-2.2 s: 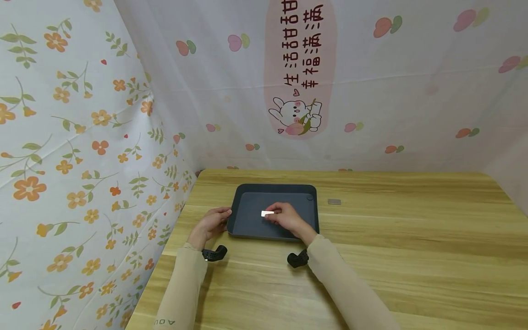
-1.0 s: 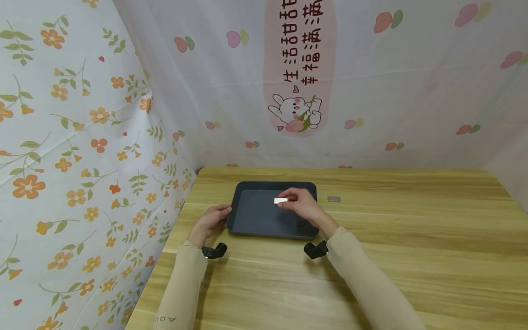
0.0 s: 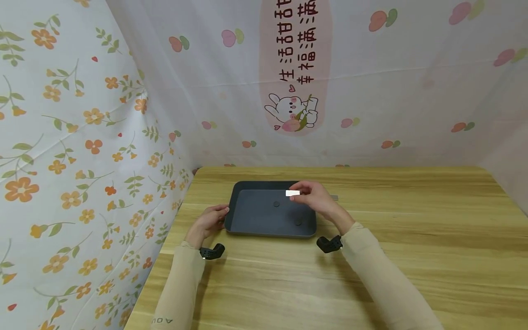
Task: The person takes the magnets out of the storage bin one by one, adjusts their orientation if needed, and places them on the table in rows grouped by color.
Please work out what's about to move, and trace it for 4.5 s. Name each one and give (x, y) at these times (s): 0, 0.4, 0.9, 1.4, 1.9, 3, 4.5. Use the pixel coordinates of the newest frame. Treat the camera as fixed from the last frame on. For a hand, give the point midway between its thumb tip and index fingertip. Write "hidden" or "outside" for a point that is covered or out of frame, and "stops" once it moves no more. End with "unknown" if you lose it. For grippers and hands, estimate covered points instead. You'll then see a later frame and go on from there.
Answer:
silver rectangular magnet: (293, 193) (299, 193) (310, 193) (322, 193) (336, 193) (354, 195) (357, 197)
right hand: (292, 195) (298, 194) (311, 195) (322, 196) (335, 195) (355, 198) (358, 201)

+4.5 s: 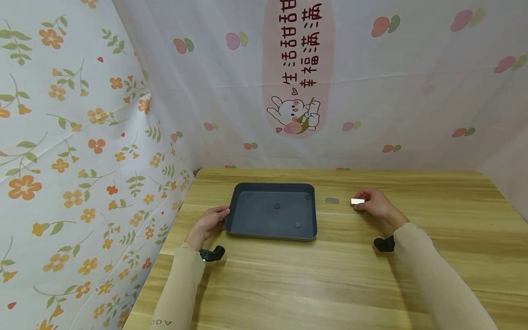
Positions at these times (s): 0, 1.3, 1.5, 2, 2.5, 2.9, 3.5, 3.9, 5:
right hand: (358, 204) (360, 203) (362, 203) (363, 204) (363, 205) (363, 205) (362, 204) (363, 201) (319, 196)

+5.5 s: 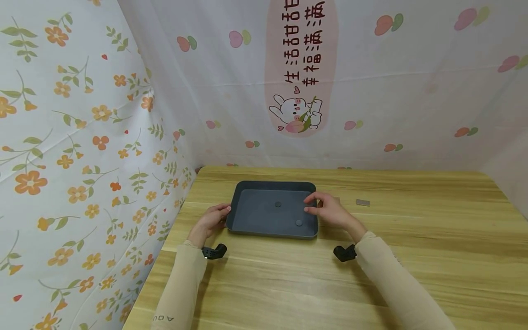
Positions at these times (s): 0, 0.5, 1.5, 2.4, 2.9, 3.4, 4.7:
right hand: (308, 208) (306, 212) (301, 224) stops

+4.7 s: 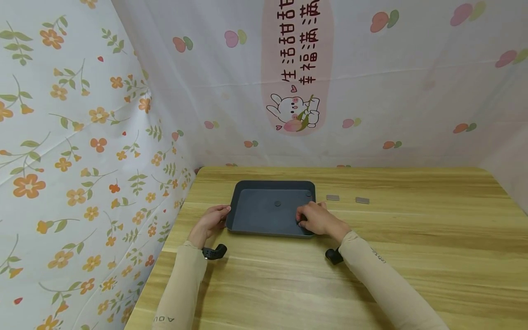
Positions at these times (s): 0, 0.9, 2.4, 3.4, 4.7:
dark round magnet: (299, 222) (299, 217) (313, 199) (328, 194) (329, 203)
right hand: (302, 225) (300, 219) (314, 201) (329, 195) (331, 204)

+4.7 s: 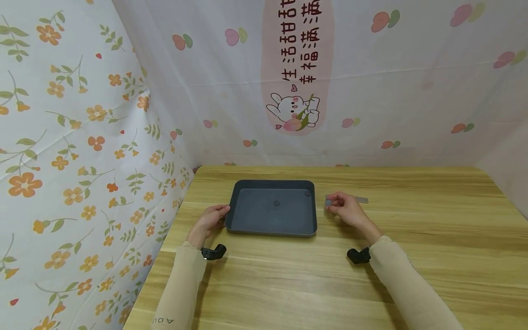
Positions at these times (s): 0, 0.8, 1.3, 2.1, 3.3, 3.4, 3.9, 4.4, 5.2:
right hand: (330, 204) (330, 207) (329, 208) (328, 209) (329, 209) (328, 209) (327, 200) (320, 191) (309, 195)

